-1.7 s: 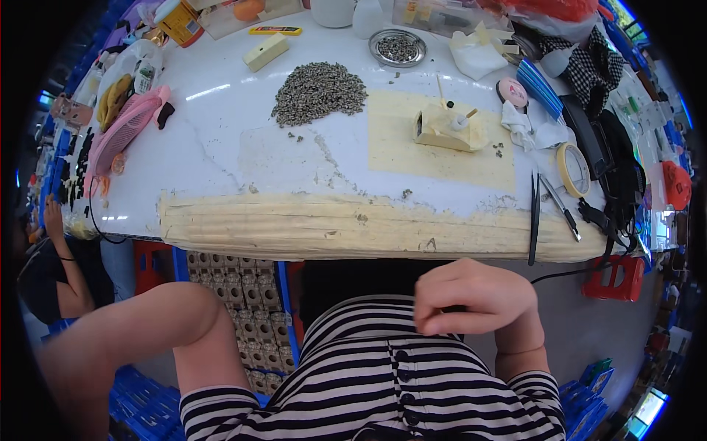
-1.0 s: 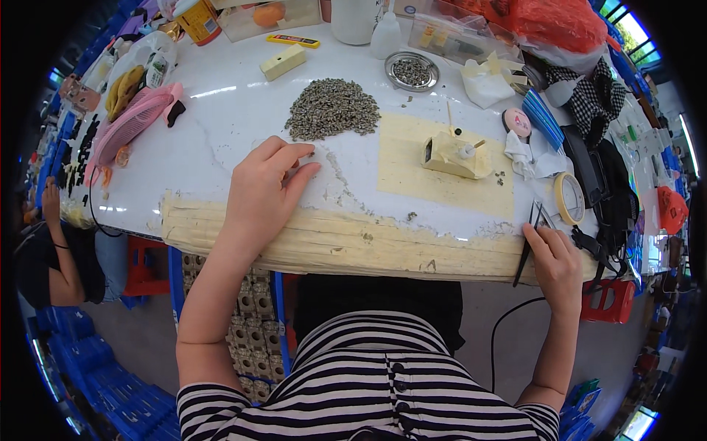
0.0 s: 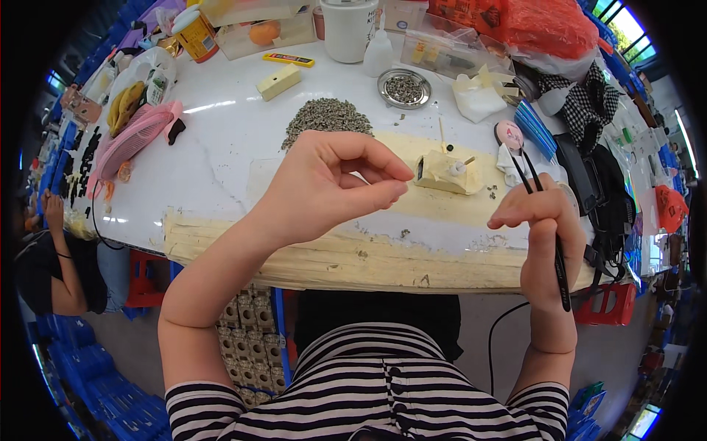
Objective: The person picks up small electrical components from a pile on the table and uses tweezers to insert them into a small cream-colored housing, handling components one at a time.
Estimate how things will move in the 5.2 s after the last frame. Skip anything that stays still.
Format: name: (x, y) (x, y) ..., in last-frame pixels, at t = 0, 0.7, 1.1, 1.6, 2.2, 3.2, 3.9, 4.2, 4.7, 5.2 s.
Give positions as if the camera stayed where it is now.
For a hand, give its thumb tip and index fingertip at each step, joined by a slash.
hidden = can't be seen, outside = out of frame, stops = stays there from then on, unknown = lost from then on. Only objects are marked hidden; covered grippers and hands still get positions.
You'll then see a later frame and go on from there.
black tweezers: (550, 226) (475, 215) (467, 220) (469, 228) (470, 220) (474, 218) (475, 219) (472, 212) (476, 213) (536, 198)
tiny metal electrical component: (351, 182) (409, 192) (417, 201) (421, 194) (413, 180) (411, 183) (411, 185) stops
left hand: (393, 193)/(400, 178) (408, 210)/(417, 135) (411, 218)/(408, 145) (407, 207)/(412, 197) (398, 192)/(407, 177) (394, 193)/(403, 177) (394, 194)/(403, 180) (395, 202)/(410, 185) stops
right hand: (527, 219)/(505, 215) (429, 208)/(449, 209) (431, 231)/(439, 220) (430, 227)/(441, 217) (427, 214)/(441, 212) (426, 211)/(442, 213) (427, 207)/(443, 208) (423, 212)/(438, 210) (429, 208)/(441, 206) (504, 162)/(504, 153)

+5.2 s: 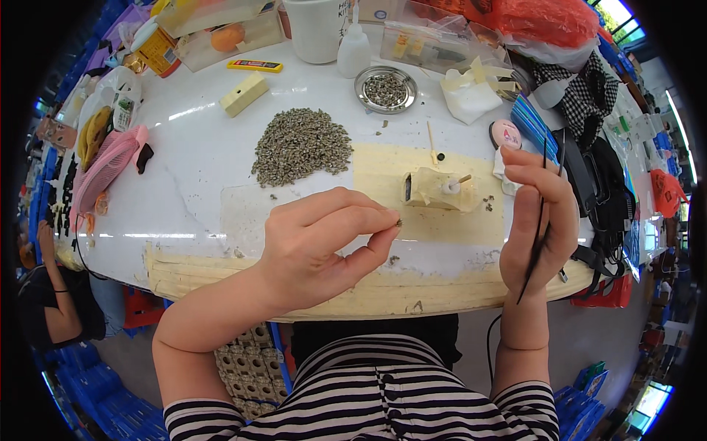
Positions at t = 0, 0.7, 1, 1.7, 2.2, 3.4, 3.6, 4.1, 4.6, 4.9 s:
black tweezers: (541, 220) (530, 233) (496, 232) (490, 241) (490, 241) (500, 239) (495, 239) (510, 236) (497, 218) (492, 269)
tiny metal electrical component: (399, 223) (404, 225) (409, 235) (409, 235) (409, 235) (409, 232) (408, 232) (407, 230) stops
needle applicator with wooden handle: (464, 179) (487, 200) (451, 226) (444, 231) (445, 232) (454, 227) (447, 228) (468, 218) (462, 188) (466, 188)
left hand: (381, 229)/(394, 218) (385, 233)/(394, 224) (389, 242)/(398, 230) stops
right hand: (506, 181)/(507, 171) (485, 199)/(495, 191) (452, 221)/(451, 212) (436, 228)/(446, 218) (438, 228)/(448, 218) (445, 224)/(460, 212) (437, 224)/(455, 215) (460, 211)/(474, 206) (467, 185)/(479, 174) (431, 268)/(462, 264)

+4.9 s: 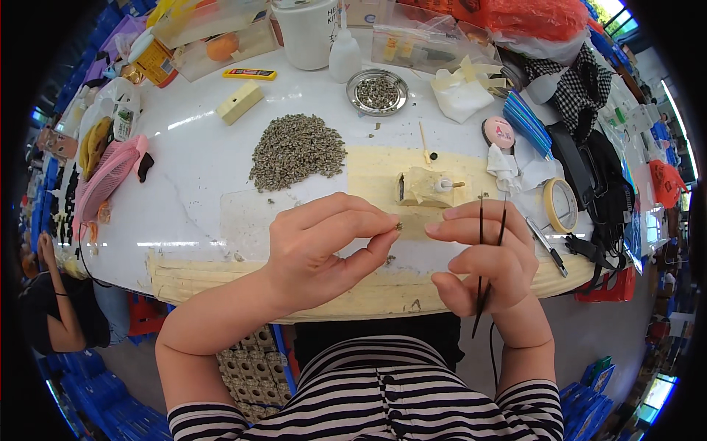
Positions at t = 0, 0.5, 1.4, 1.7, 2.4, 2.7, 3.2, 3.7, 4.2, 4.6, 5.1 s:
black tweezers: (486, 265) (479, 257) (476, 236) (475, 262) (465, 264) (474, 248) (468, 265) (469, 269) (473, 262) (474, 255) (467, 266)
tiny metal electrical component: (399, 226) (401, 231) (408, 245) (400, 230) (403, 233) (413, 248) (404, 237) (402, 233) (408, 238) (409, 244) (402, 233)
left hand: (382, 232)/(392, 221) (384, 238)/(394, 224) (383, 249)/(404, 235) (380, 237)/(392, 224) (382, 241)/(392, 226) (386, 253)/(409, 238) (381, 246)/(390, 235) (382, 240)/(391, 229) (384, 245)/(400, 232) (383, 249)/(402, 235) (381, 241)/(392, 230)
right hand: (425, 265)/(455, 260) (419, 256)/(446, 247) (415, 245)/(444, 234) (411, 248)/(441, 255) (410, 248)/(434, 253) (412, 254)/(439, 242) (405, 250)/(436, 261) (405, 253)/(437, 259) (410, 251)/(437, 251) (409, 253)/(440, 249) (409, 249)/(440, 256)

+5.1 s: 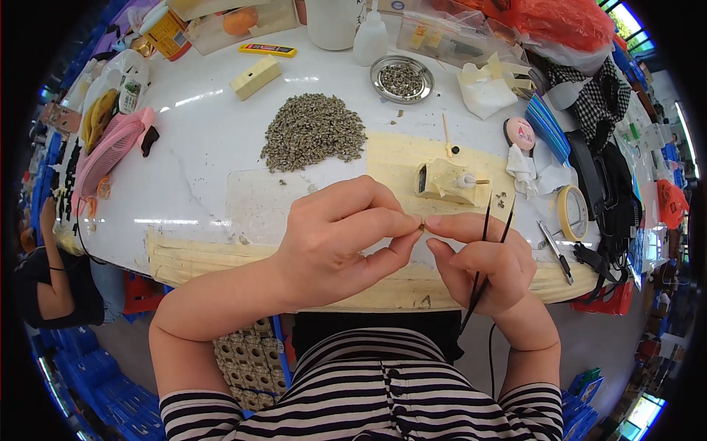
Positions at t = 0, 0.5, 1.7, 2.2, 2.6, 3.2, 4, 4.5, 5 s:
black tweezers: (486, 266) (492, 255) (494, 264) (488, 265) (491, 251) (482, 267) (492, 263) (486, 268) (489, 253)
right hand: (427, 243)/(460, 254) (429, 244)/(461, 246) (432, 247)/(461, 253) (425, 248)/(457, 254) (427, 243)/(459, 240) (419, 250)/(452, 258) (431, 250)/(463, 253) (422, 251)/(455, 260) (427, 246)/(457, 244)

